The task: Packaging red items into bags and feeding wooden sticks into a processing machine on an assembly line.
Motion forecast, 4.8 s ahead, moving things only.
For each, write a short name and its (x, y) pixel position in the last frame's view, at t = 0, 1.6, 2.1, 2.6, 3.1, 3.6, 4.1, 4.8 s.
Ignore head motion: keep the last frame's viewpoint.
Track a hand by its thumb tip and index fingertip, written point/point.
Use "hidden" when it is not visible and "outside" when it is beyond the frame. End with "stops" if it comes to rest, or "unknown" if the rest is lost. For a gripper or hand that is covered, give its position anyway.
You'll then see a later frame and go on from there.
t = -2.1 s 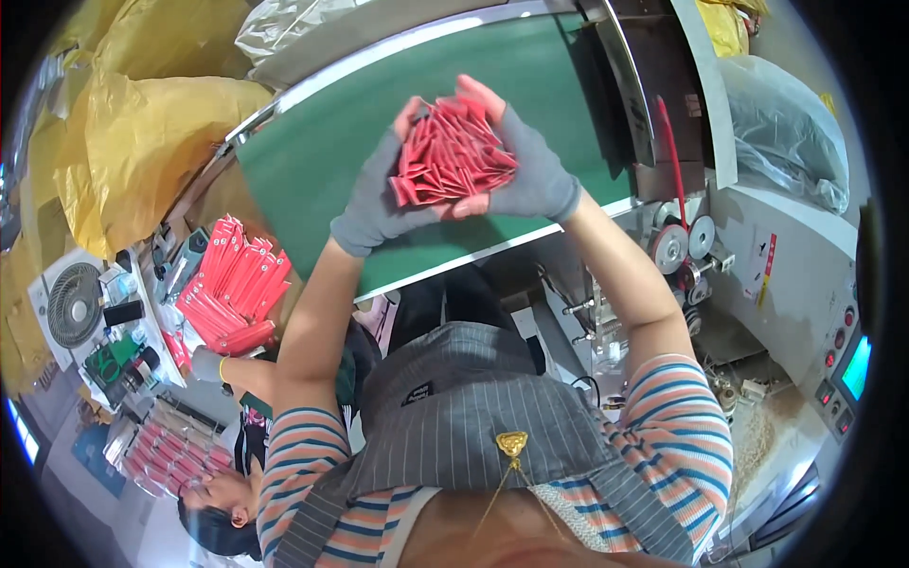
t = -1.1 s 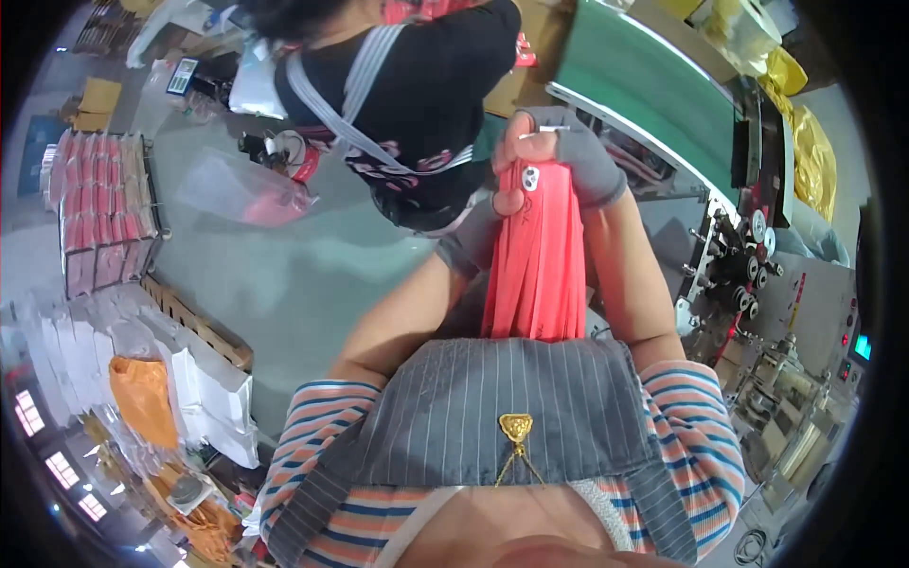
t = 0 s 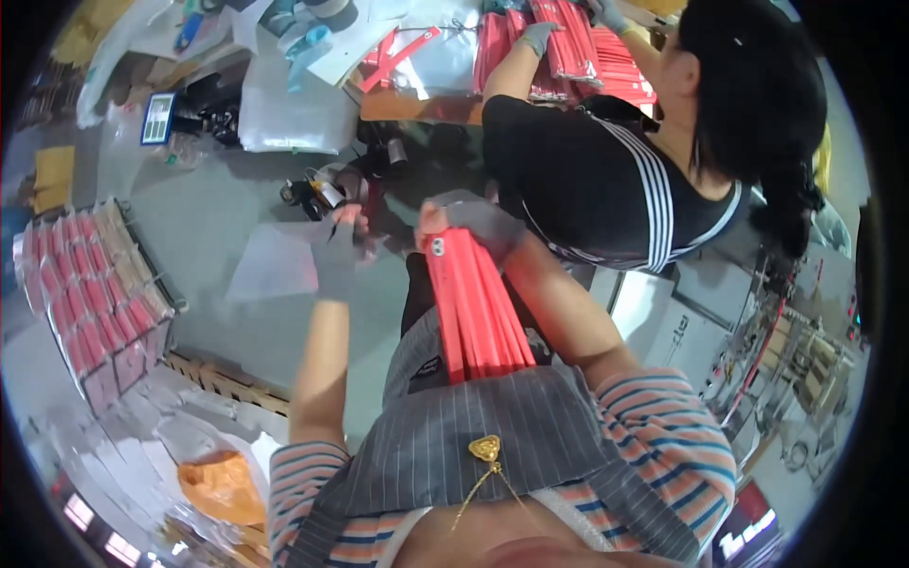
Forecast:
bundle of red chopstick packets: (474, 305) (412, 205) (339, 231) (299, 135) outside outside (445, 37) (549, 59)
small clear plastic bag: hidden (378, 99) (349, 99) (301, 127) outside outside (449, 32) (549, 59)
left hand: (350, 212)/(359, 212) (335, 69)/(350, 77) (308, 198)/(293, 203) (285, 70)/(282, 46) outside outside (464, 14)/(466, 16) (552, 30)/(547, 37)
right hand: (433, 228)/(429, 242) (441, 115)/(434, 117) (366, 144)/(342, 128) (363, 88)/(372, 68) outside outside outside outside

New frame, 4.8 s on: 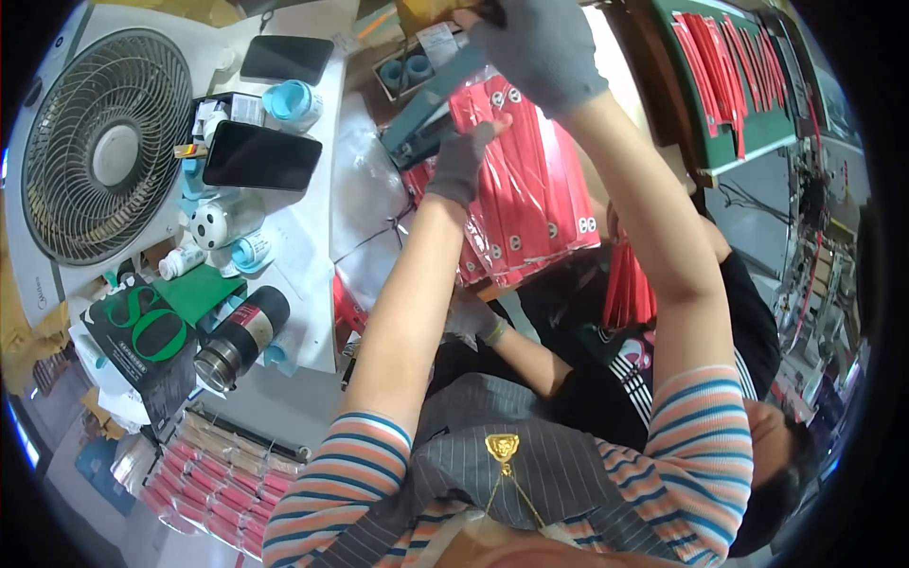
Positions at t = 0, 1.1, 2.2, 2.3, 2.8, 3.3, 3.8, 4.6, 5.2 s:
bundle of red chopstick packets: (523, 177) (443, 262) (363, 473) (362, 472) (363, 463) hidden hidden hidden hidden
small clear plastic bag: (523, 177) (442, 255) (363, 473) (362, 472) (363, 463) hidden hidden hidden hidden
sealed pack of red packets: hidden (528, 166) (375, 481) (370, 480) (355, 472) hidden hidden hidden hidden
sealed pack of red packets: hidden hidden (405, 422) (405, 422) (405, 422) (405, 422) (562, 171) (483, 208) (451, 217)
large translucent plastic sack: hidden hidden (387, 437) (387, 431) (391, 454) (392, 436) (401, 394) (394, 426) (385, 433)
left hand: (505, 128)/(497, 124) (427, 264)/(412, 234) (378, 434)/(379, 429) (384, 428)/(384, 423) (375, 457)/(368, 455) (367, 463)/(370, 455) (361, 442)/(349, 447) (392, 446)/(394, 445) (409, 456)/(413, 453)
right hand: (479, 11)/outside (516, 196)/(536, 166) (355, 479)/(352, 462) (352, 475)/(350, 462) (382, 470)/(367, 449) (420, 417)/(415, 405) (555, 189)/(556, 182) (525, 180)/(523, 179) (473, 203)/(466, 197)

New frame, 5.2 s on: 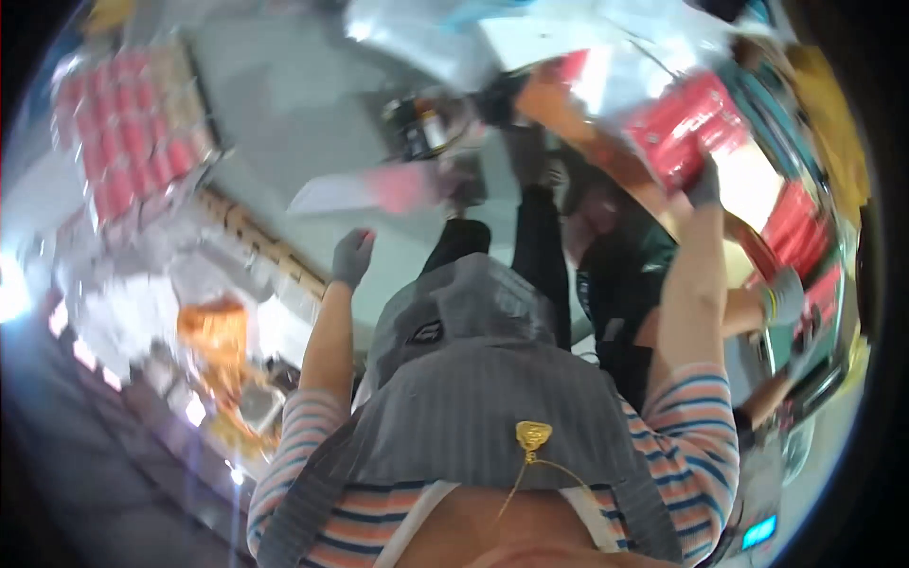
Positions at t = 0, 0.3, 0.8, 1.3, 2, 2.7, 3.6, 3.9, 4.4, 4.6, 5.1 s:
sealed pack of red packets: (687, 128) (673, 154) (309, 185) (382, 229) (378, 212) hidden hidden hidden hidden hidden hidden
large translucent plastic sack: (372, 190) (367, 191) (365, 220) (383, 214) (374, 207) (392, 234) hidden hidden hidden hidden hidden
bundle of red chopstick packets: hidden hidden hidden hidden hidden hidden (787, 445) (787, 445) (787, 445) (787, 445) (818, 373)
left hand: (369, 234)/(370, 236) (308, 188)/(308, 185) (347, 219)/(336, 188) (327, 242)/(330, 251) (305, 212)/(309, 220) (404, 242)/(405, 223) (657, 419)/(660, 410) (684, 424)/(688, 416) (707, 411)/(709, 404) (722, 403)/(724, 395) (767, 341)/(763, 333)
right hand: (701, 141)/(688, 133) (689, 167)/(681, 156) (338, 197)/(353, 164) (399, 236)/(394, 217) (410, 238)/(417, 212) (485, 383)/(502, 372) (605, 433)/(611, 427) (637, 453)/(641, 446) (671, 447)/(674, 442) (717, 422)/(722, 416) (773, 336)/(775, 332)

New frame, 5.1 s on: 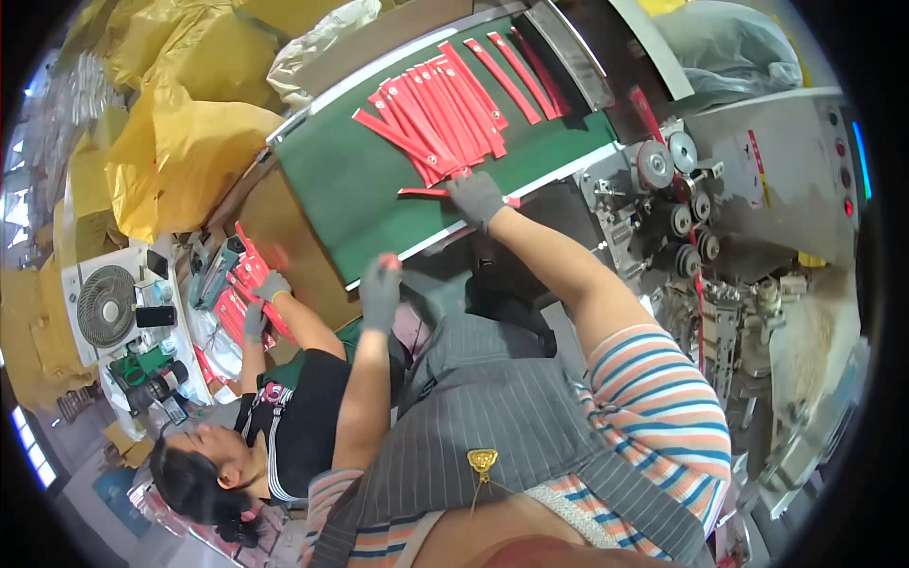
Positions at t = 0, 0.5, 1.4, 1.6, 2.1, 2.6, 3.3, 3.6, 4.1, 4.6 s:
bundle of red chopstick packets: (438, 121) (436, 101) (382, 147) (370, 154) (402, 134) (390, 139) (411, 132) (442, 118) (408, 118) (422, 87)
left hand: (396, 262)/(395, 260) (399, 140)/(352, 148) (377, 151)/(336, 152) (370, 156)/(325, 163) (399, 141)/(350, 141) (371, 150)/(327, 150) (398, 131)/(353, 131) (430, 143)/(378, 140) (411, 156)/(357, 159) (444, 137)/(387, 135)
right hand: (457, 197)/(456, 191) (469, 165)/(472, 153) (567, 330)/(573, 316) (571, 293)/(581, 284) (546, 284)/(555, 274) (552, 288)/(559, 283) (543, 296)/(554, 285) (553, 302)/(560, 297) (508, 99)/(539, 77) unknown

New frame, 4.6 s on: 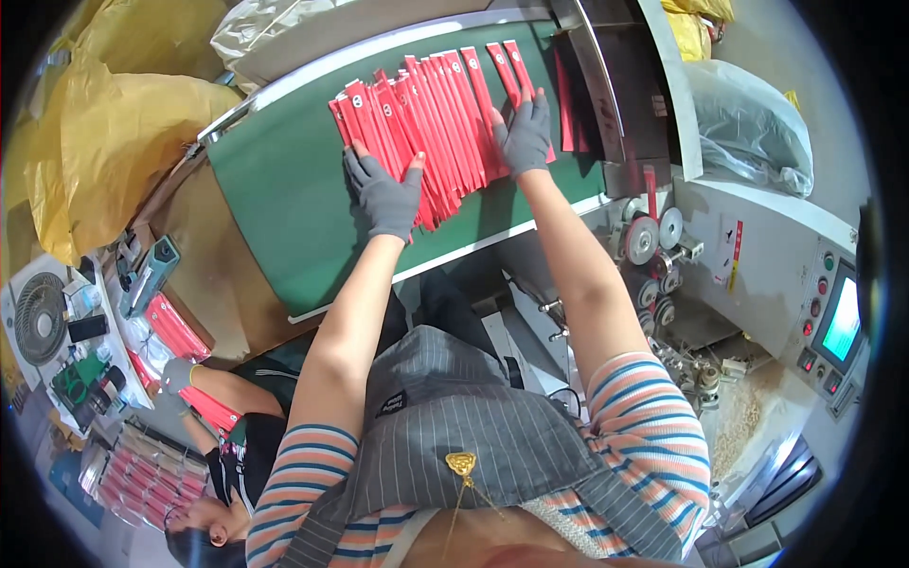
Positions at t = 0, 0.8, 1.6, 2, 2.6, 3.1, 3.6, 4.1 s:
bundle of red chopstick packets: (426, 135) (412, 151) (436, 380) (385, 507) (345, 565) (290, 551) (256, 516) (283, 462)
left hand: (420, 158)/(351, 144) (400, 126)/(397, 119) (413, 378)/(433, 313) (363, 512)/(397, 460) (335, 567)/(323, 539) (282, 552)/(271, 526) (209, 477)/(215, 468) (174, 358)/(178, 351)

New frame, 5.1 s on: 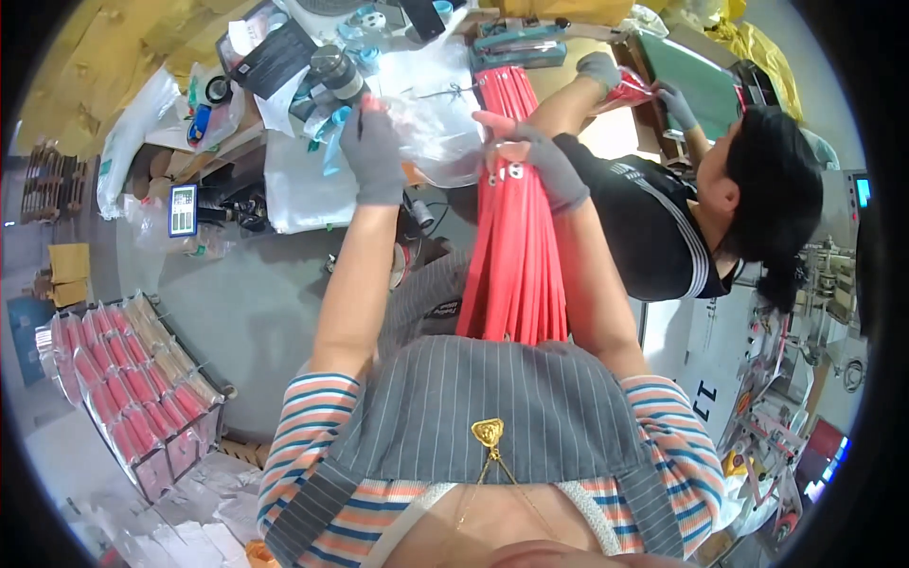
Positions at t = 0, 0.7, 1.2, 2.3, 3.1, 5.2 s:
bundle of red chopstick packets: (514, 253) (500, 217) (429, 74) (400, 113) (455, 134) (420, 229)
small clear plastic bag: (433, 135) (489, 204) (429, 74) (402, 103) (457, 130) (420, 229)
left hand: (372, 105)/(389, 107) (497, 201)/(479, 200) (372, 39)/(382, 34) (405, 85)/(410, 70) (460, 111)/(462, 108) (381, 214)/(388, 200)
right hand: (507, 150)/(478, 133) (533, 194)/(543, 184) (503, 28)/(506, 23) outside (451, 65)/(460, 70) (437, 207)/(416, 185)

